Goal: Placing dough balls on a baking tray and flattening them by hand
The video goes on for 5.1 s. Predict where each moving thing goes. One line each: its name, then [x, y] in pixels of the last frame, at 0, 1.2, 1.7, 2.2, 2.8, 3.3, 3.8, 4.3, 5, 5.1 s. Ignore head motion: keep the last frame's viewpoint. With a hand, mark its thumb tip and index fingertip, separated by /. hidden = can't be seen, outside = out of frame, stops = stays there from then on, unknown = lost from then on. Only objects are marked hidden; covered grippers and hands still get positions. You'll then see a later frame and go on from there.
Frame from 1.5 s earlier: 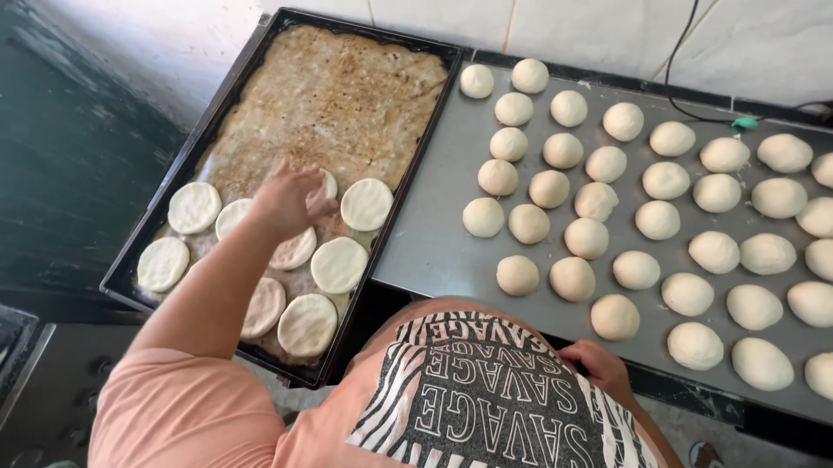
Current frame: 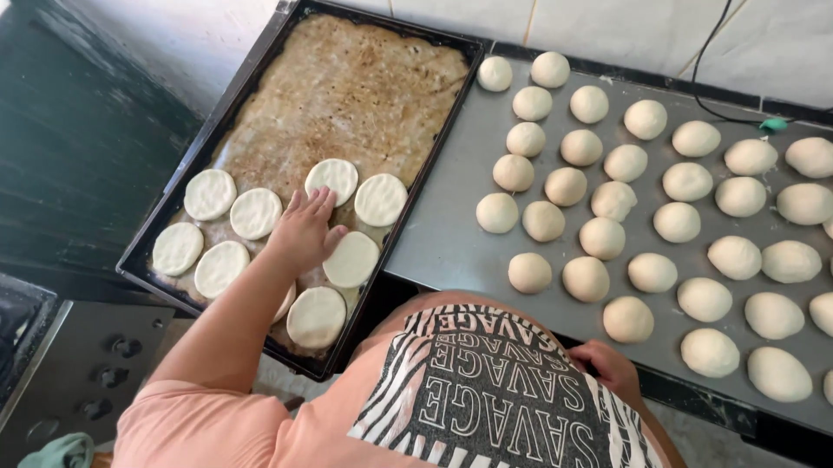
flattened dough disc: [332, 181] [338, 177] [336, 184] [334, 181] [334, 184] [334, 183] [347, 182] [349, 197] [336, 190] [336, 190]
left hand: [343, 227]/[333, 195] [353, 188]/[344, 169] [354, 180]/[350, 180] [363, 210]/[353, 187] [351, 220]/[344, 195] [352, 200]/[340, 176] [365, 179]/[341, 142] [370, 152]/[342, 122] [406, 131]/[385, 96] [465, 102]/[467, 78]

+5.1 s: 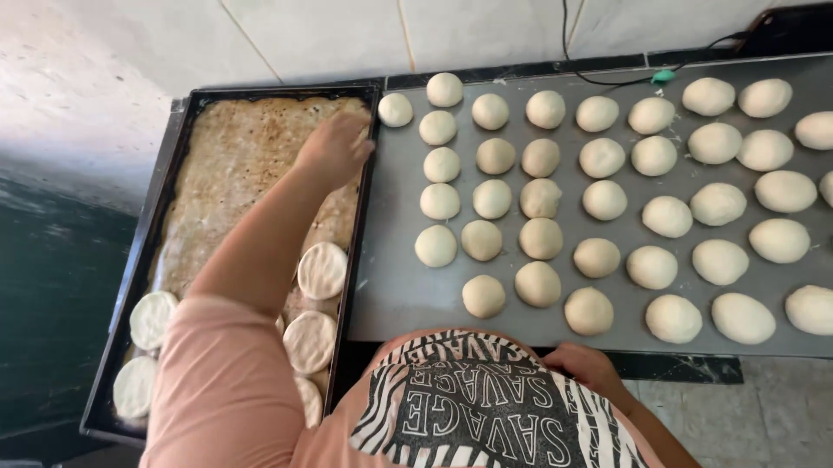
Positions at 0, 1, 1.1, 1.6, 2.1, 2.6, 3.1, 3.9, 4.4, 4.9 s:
pale dough piece: [394, 110] [264, 163] [228, 213] [222, 264] [178, 293] [199, 276] [200, 270] [194, 272] [197, 277] [197, 282]
left hand: [370, 145]/[365, 121] [280, 174]/[265, 163] [242, 213]/[226, 201] [220, 258]/[212, 245] [161, 399]/[119, 400] [248, 430]/[226, 429] [244, 431]/[218, 423] [244, 429]/[221, 425] [248, 429]/[228, 419] [256, 424]/[238, 417]
right hand: [544, 375]/[536, 366] [551, 375]/[540, 364] [553, 371]/[539, 362] [548, 367]/[546, 364] [368, 400]/[330, 329] [236, 303]/[209, 258] [211, 299]/[206, 265] [223, 295]/[213, 251] [221, 306]/[218, 271] [207, 316]/[212, 277]

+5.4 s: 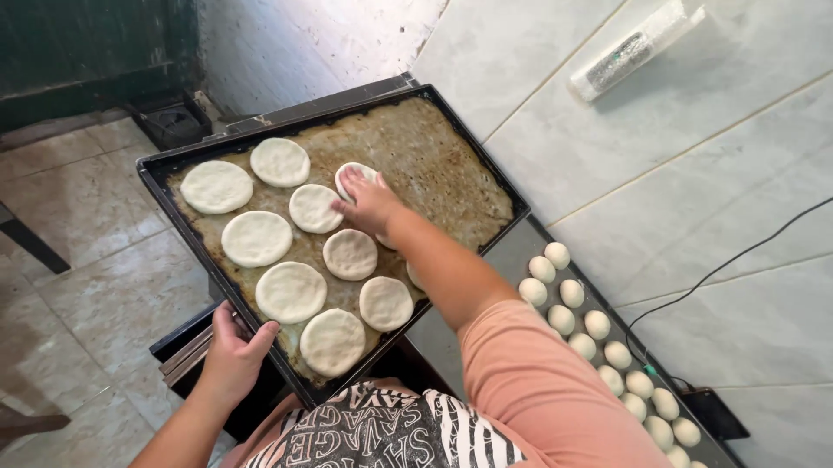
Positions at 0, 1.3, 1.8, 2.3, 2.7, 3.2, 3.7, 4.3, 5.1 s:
left hand: [272, 325]/[246, 300] [276, 321]/[252, 297] [273, 320]/[252, 296] [270, 324]/[251, 298] [274, 324]/[254, 299] [274, 327]/[256, 303] [272, 327]/[255, 302] [256, 324]/[216, 304] [517, 338]/[501, 314]
right hand: [333, 202]/[341, 175] [358, 224]/[355, 195] [349, 216]/[347, 187] [349, 198]/[345, 171] [346, 186]/[353, 163] [330, 194]/[339, 168] [340, 213]/[348, 184] [440, 190]/[427, 166] outside

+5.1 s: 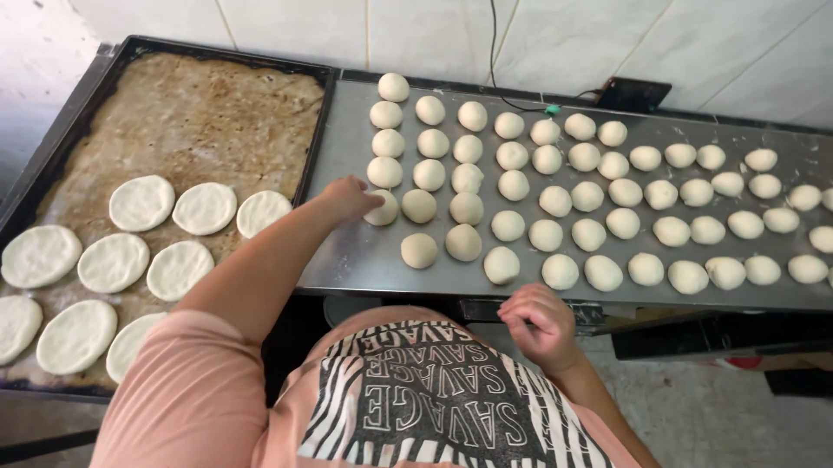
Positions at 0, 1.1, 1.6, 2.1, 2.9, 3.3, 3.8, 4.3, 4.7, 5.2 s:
pale dough piece: [380, 208] [69, 187] [74, 189] [69, 188] [62, 182] [64, 178] [67, 179] stops
left hand: [383, 205]/[364, 194] [102, 186]/[62, 181] [94, 189]/[70, 183] [100, 212]/[57, 179] [119, 201]/[62, 175] [115, 181]/[74, 168] [127, 199]/[99, 177] [141, 200]/[95, 184] [130, 209]/[89, 195] [117, 209]/[81, 201]

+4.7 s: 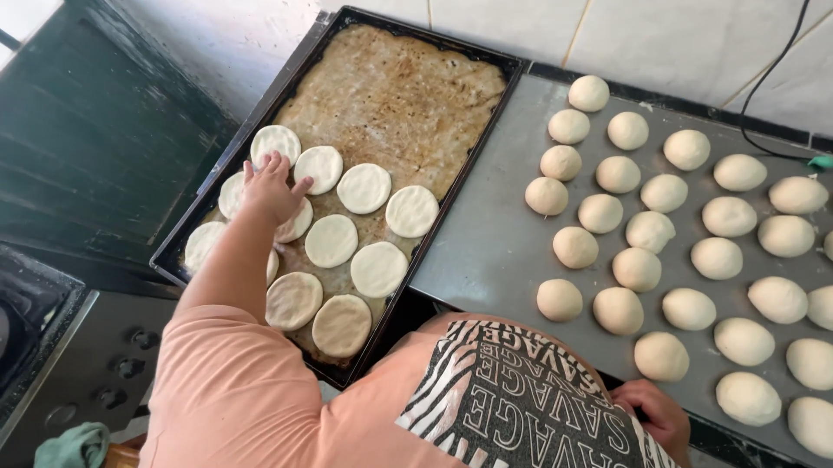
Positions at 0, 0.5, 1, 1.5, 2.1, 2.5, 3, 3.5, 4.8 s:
pale dough piece: [560, 299] [560, 299] [560, 299] [560, 299] [560, 299] [560, 299] [560, 299] [559, 308] [444, 169]
left hand: [310, 176]/[285, 154] [301, 173]/[278, 158] [294, 145]/[267, 132] [311, 144]/[284, 123] [320, 158]/[289, 131] [314, 146]/[290, 128] [520, 278]/[526, 255] [565, 319]/[557, 284] [447, 171]/[451, 161]

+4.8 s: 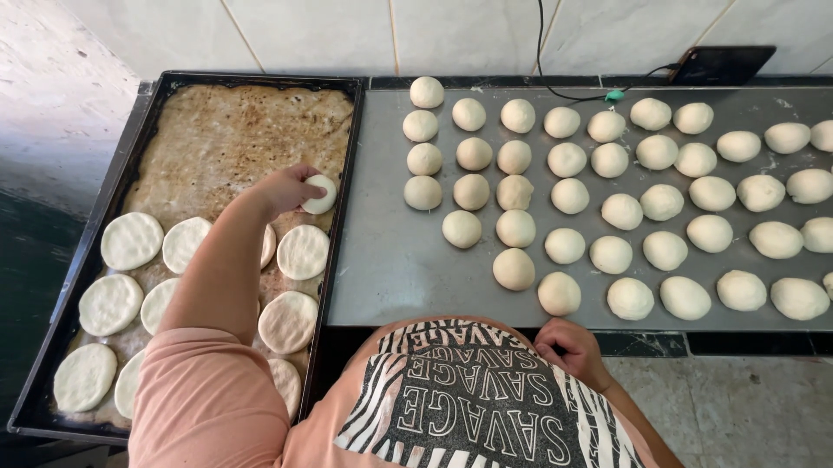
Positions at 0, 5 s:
right hand: [535, 344]/[539, 352] [522, 333]/[529, 335]

